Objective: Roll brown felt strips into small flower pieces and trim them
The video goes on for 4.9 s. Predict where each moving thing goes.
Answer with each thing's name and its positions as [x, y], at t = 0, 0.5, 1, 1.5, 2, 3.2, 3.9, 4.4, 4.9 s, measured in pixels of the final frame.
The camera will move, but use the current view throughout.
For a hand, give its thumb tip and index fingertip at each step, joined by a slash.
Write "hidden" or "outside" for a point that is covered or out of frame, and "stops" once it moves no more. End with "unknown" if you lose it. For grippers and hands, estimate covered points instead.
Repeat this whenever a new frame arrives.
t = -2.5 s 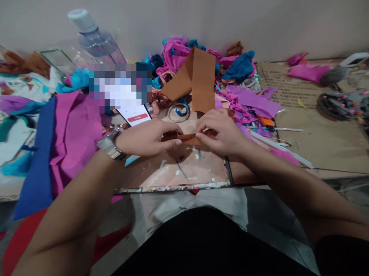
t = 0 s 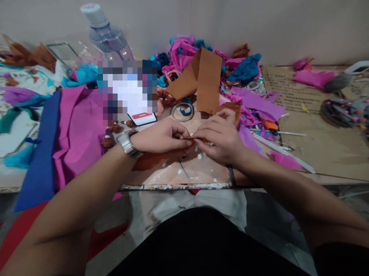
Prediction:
left hand: [194, 145]/[189, 150] [192, 144]/[184, 150] [194, 141]/[191, 151] [193, 139]/[187, 149] [192, 140]/[186, 147] [195, 141]/[188, 147] [193, 139]/[192, 139] [192, 139]/[191, 141] [188, 140]/[185, 145]
right hand: [197, 138]/[193, 139] [196, 139]/[193, 140] [196, 141]/[192, 141] [194, 139]/[193, 140] [194, 141]/[192, 141] [196, 140]/[196, 144] [196, 138]/[196, 139] [200, 137]/[203, 140] [200, 137]/[200, 138]

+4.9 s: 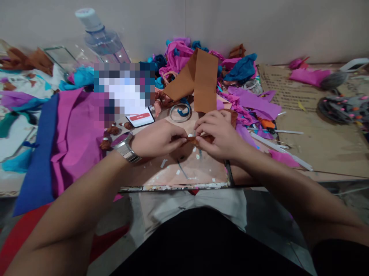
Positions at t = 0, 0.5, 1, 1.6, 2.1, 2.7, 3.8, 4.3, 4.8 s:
brown felt strip: [191, 140] [191, 144] [190, 144] [189, 141] [188, 144] [187, 145] [189, 144] [183, 139] [191, 145]
left hand: [185, 141]/[183, 146] [188, 142]/[182, 147] [191, 144]/[185, 151] [193, 145]/[190, 150] [192, 140]/[188, 148] [192, 141]/[188, 150] [186, 143]/[181, 151] [167, 136]/[167, 139] [190, 146]/[182, 150]
right hand: [197, 137]/[198, 139] [196, 140]/[195, 141] [193, 141]/[192, 142] [193, 140]/[191, 140] [194, 140]/[190, 140] [194, 140]/[191, 141] [197, 141]/[199, 144] [202, 137]/[204, 140] [192, 142]/[191, 144]

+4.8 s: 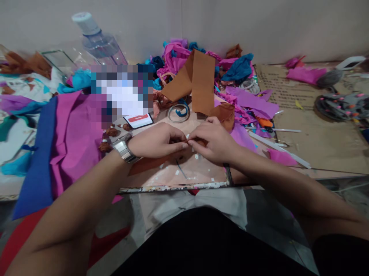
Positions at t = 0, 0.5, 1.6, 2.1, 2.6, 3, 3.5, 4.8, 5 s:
left hand: [188, 146]/[180, 150] [190, 143]/[181, 149] [188, 139]/[185, 150] [189, 139]/[184, 148] [190, 140]/[184, 145] [189, 139]/[188, 142] [187, 142]/[186, 147] [190, 146]/[185, 153] [191, 147]/[187, 154]
right hand: [190, 143]/[190, 144] [190, 140]/[190, 141] [191, 139]/[188, 140] [191, 140]/[190, 141] [191, 138]/[191, 141] [193, 136]/[193, 138] [194, 136]/[195, 139] [191, 142]/[192, 144] [190, 141]/[191, 144]

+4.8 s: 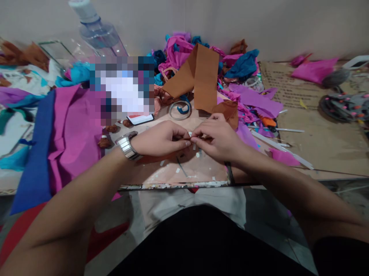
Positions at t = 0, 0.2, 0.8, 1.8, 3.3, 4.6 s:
left hand: [192, 145]/[186, 151] [193, 145]/[188, 153] [191, 146]/[188, 154] [191, 137]/[188, 149] [191, 138]/[186, 142] [191, 143]/[185, 144]

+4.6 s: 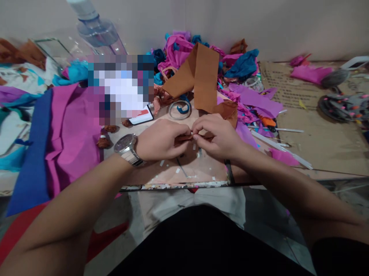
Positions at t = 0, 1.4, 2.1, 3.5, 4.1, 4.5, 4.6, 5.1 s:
left hand: [191, 143]/[185, 144] [195, 138]/[194, 140] [193, 141]/[190, 142] [189, 142]/[185, 147] [191, 142]/[186, 148] stops
right hand: [195, 136]/[196, 138] [198, 137]/[199, 141] [198, 139]/[201, 144] [194, 140]/[194, 142] [193, 139]/[190, 138] [193, 138]/[189, 136] [193, 138]/[189, 137] [195, 140]/[189, 140]

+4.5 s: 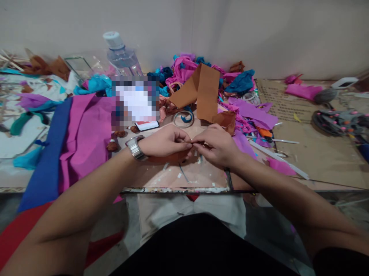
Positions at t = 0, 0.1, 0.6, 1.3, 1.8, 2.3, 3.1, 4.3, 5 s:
brown felt strip: [191, 144] [191, 143] [190, 148] [191, 147] [193, 144] [196, 142] [195, 142] [192, 139] [195, 132]
left hand: [194, 147]/[191, 155] [193, 147]/[191, 154] [193, 148]/[190, 155] [195, 146]/[190, 154] [196, 145]/[187, 152] [194, 144]/[191, 147] [195, 145]/[195, 146] [187, 145]/[190, 144] [185, 123]/[184, 128]
right hand: [195, 145]/[191, 143] [195, 145]/[191, 144] [197, 147]/[191, 146] [195, 147]/[193, 148] [196, 145]/[196, 146] [198, 144]/[198, 146] [198, 143]/[199, 145] [202, 139]/[203, 140] [209, 132]/[210, 135]

